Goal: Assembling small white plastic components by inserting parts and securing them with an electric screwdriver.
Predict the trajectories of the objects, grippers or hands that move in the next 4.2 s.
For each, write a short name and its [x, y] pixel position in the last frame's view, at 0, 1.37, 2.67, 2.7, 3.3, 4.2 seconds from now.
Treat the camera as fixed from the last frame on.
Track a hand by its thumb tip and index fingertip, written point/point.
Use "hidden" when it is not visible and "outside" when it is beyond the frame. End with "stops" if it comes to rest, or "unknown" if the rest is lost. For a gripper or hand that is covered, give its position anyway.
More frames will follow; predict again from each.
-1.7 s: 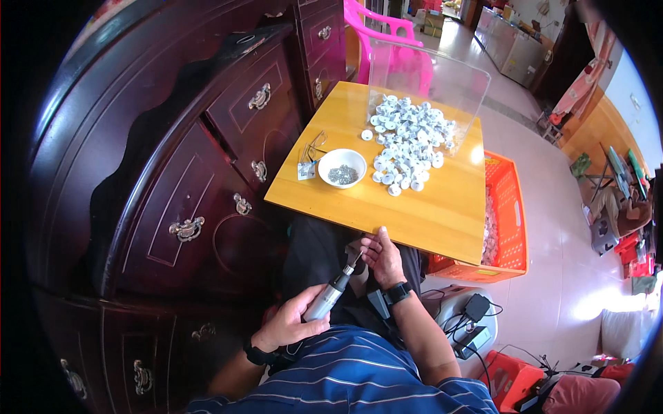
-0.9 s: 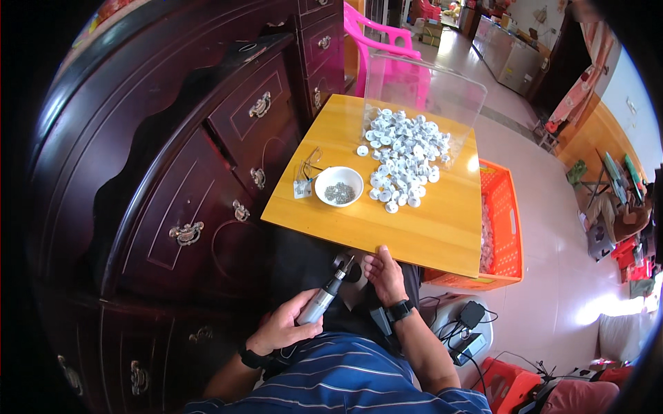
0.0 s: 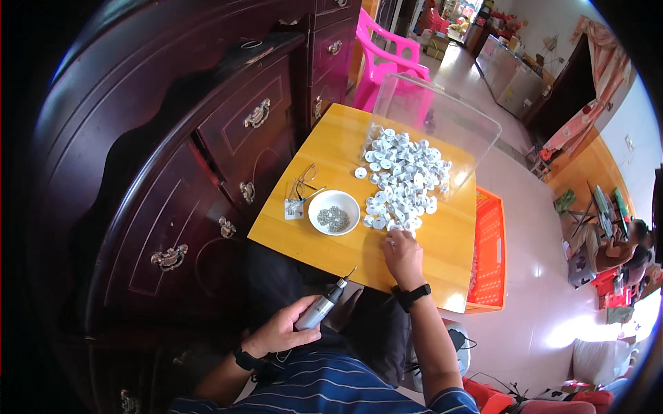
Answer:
silver electric screwdriver: [321, 306] [366, 294] stops
round white plastic component: [391, 237] [398, 262] stops
left hand: [320, 335]/[324, 299] [367, 316]/[366, 284] [365, 314]/[366, 284] [364, 313]/[366, 284] [362, 312]/[364, 285] [366, 311]/[369, 289]
right hand: [387, 241]/[388, 236] [395, 260]/[394, 254] [393, 262]/[392, 255] [392, 262]/[392, 255] [390, 264]/[390, 256] [394, 261]/[392, 254]

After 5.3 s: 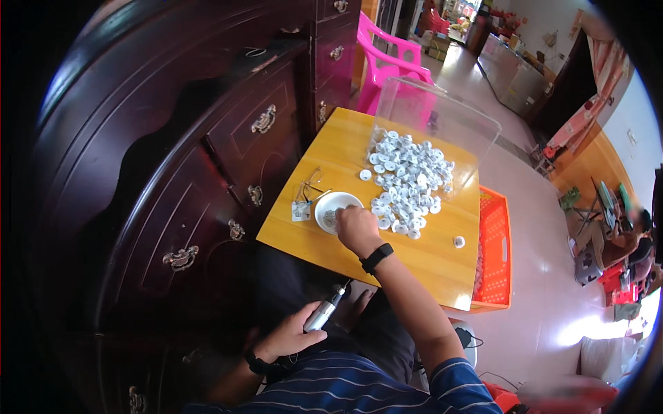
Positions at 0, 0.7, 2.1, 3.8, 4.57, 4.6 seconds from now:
silver electric screwdriver: [323, 313] [321, 312] [331, 302] [349, 304] [353, 296] [353, 296]
left hand: [326, 335]/[323, 306] [323, 335]/[322, 308] [333, 326]/[334, 293] [351, 323]/[355, 297] [356, 318]/[357, 290] [356, 318]/[357, 290]
right hand: [340, 221]/[340, 219] [334, 214]/[338, 211] [379, 241]/[379, 243] [379, 266]/[379, 263] [409, 235]/[415, 225] [408, 235]/[413, 225]

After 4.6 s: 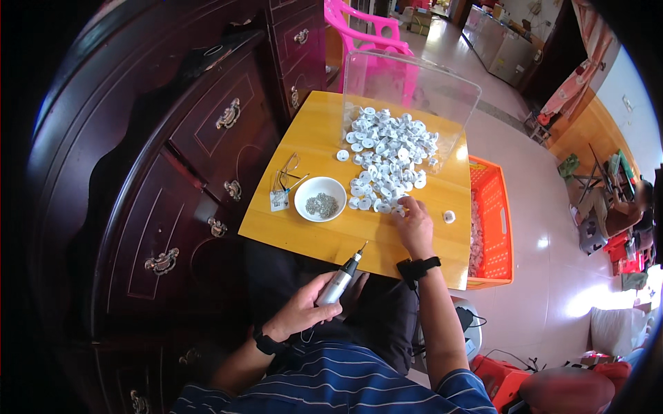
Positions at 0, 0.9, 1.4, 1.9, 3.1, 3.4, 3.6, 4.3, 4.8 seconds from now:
silver electric screwdriver: [338, 284] [358, 275] [361, 272] stops
round white plastic component: [400, 210] [397, 232] [396, 234] stops
left hand: [341, 306]/[343, 277] [361, 300]/[364, 270] [363, 296]/[367, 269] [366, 294]/[368, 267] [367, 287]/[370, 267] [368, 286]/[371, 267] [368, 286]/[372, 267] [367, 283]/[372, 272] [368, 280]/[370, 274]
right hand: [395, 215]/[400, 203] [394, 232]/[396, 228] [393, 232]/[389, 226] stops

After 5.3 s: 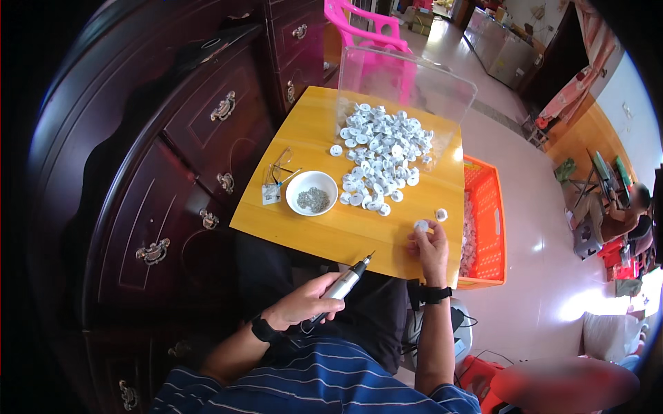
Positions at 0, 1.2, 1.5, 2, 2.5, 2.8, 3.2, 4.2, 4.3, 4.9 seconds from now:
silver electric screwdriver: [343, 286] [313, 290] [309, 287] [316, 288] [304, 268] [299, 271] [302, 274] [317, 283] [317, 282] [329, 282]
round white plastic component: [421, 226] [444, 226] stops
round white plastic component: [384, 209] [384, 209] [384, 209] [384, 209] [384, 209] [384, 209] [384, 209] [389, 208] [386, 208] [401, 222]
left hand: [343, 305]/[351, 280] [313, 314]/[318, 284] [310, 311]/[315, 281] [315, 311]/[322, 283] [305, 297]/[308, 260] [302, 297]/[304, 259] [305, 302]/[306, 265] [318, 310]/[321, 275] [319, 310]/[322, 276] [331, 308]/[335, 276]
right hand: [417, 228]/[420, 223] [316, 201]/[320, 200] [316, 199]/[320, 199] [320, 187]/[322, 186] [344, 220]/[341, 220] [334, 226]/[332, 224] [335, 225]/[334, 223] [384, 211]/[388, 201] [383, 212]/[387, 200] [408, 221]/[404, 214]

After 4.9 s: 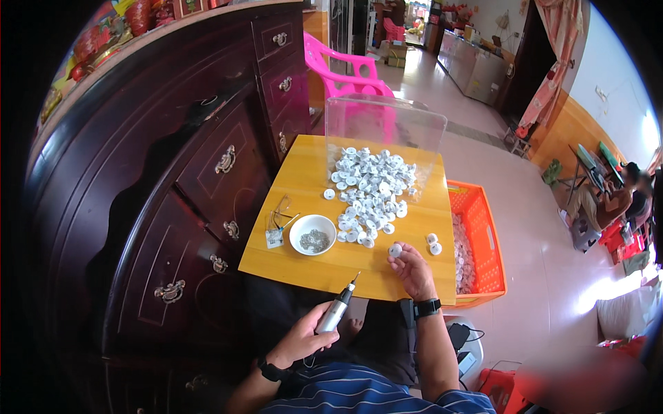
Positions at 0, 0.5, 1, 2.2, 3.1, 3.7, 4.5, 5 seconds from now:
silver electric screwdriver: [335, 312] [347, 302] [350, 300] [348, 301] [347, 300] [344, 307] [330, 319] [328, 317]
round white plastic component: [395, 250] [379, 263] [376, 265] [375, 265] [373, 267] [401, 263] [442, 257] [442, 257]
left hand: [338, 334]/[339, 306] [351, 325]/[349, 295] [354, 321]/[350, 291] [351, 320]/[349, 291] [351, 317]/[350, 294] [349, 326]/[350, 302] [335, 339]/[335, 313] [333, 338]/[330, 312]
right hand: [401, 249]/[397, 244] [376, 264]/[374, 257] [373, 266]/[371, 260] [371, 268]/[370, 260] [369, 271]/[369, 263] [397, 267]/[397, 258] [314, 244]/[315, 240] [306, 239]/[312, 237]

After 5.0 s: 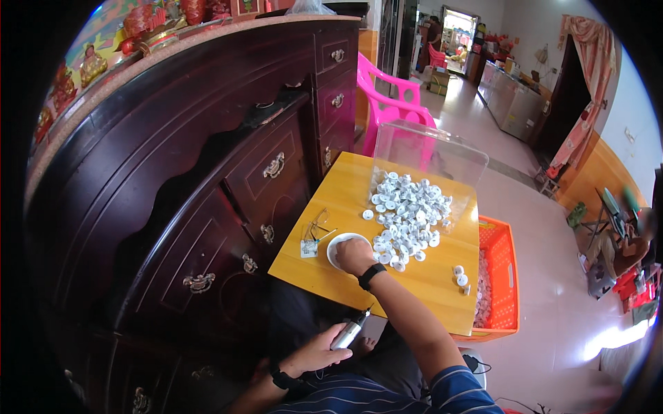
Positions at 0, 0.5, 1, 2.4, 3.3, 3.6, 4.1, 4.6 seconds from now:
silver electric screwdriver: [349, 332] [349, 331] [345, 325] [346, 322] [354, 322] [358, 320] [365, 319] [364, 318]
round white plastic component: [399, 266] [399, 266] [399, 266] [399, 266] [402, 278] [396, 285] stops
left hand: [351, 353]/[351, 327] [351, 352]/[351, 327] [347, 345]/[349, 318] [348, 341]/[350, 313] [356, 341]/[356, 313] [360, 340]/[361, 311] [365, 340]/[366, 309] [367, 338]/[365, 309]
right hand: [338, 254]/[344, 253] [343, 248]/[347, 246] [381, 257]/[378, 263] [394, 268]/[391, 268] [398, 279]/[400, 273] [395, 284]/[394, 277] stops

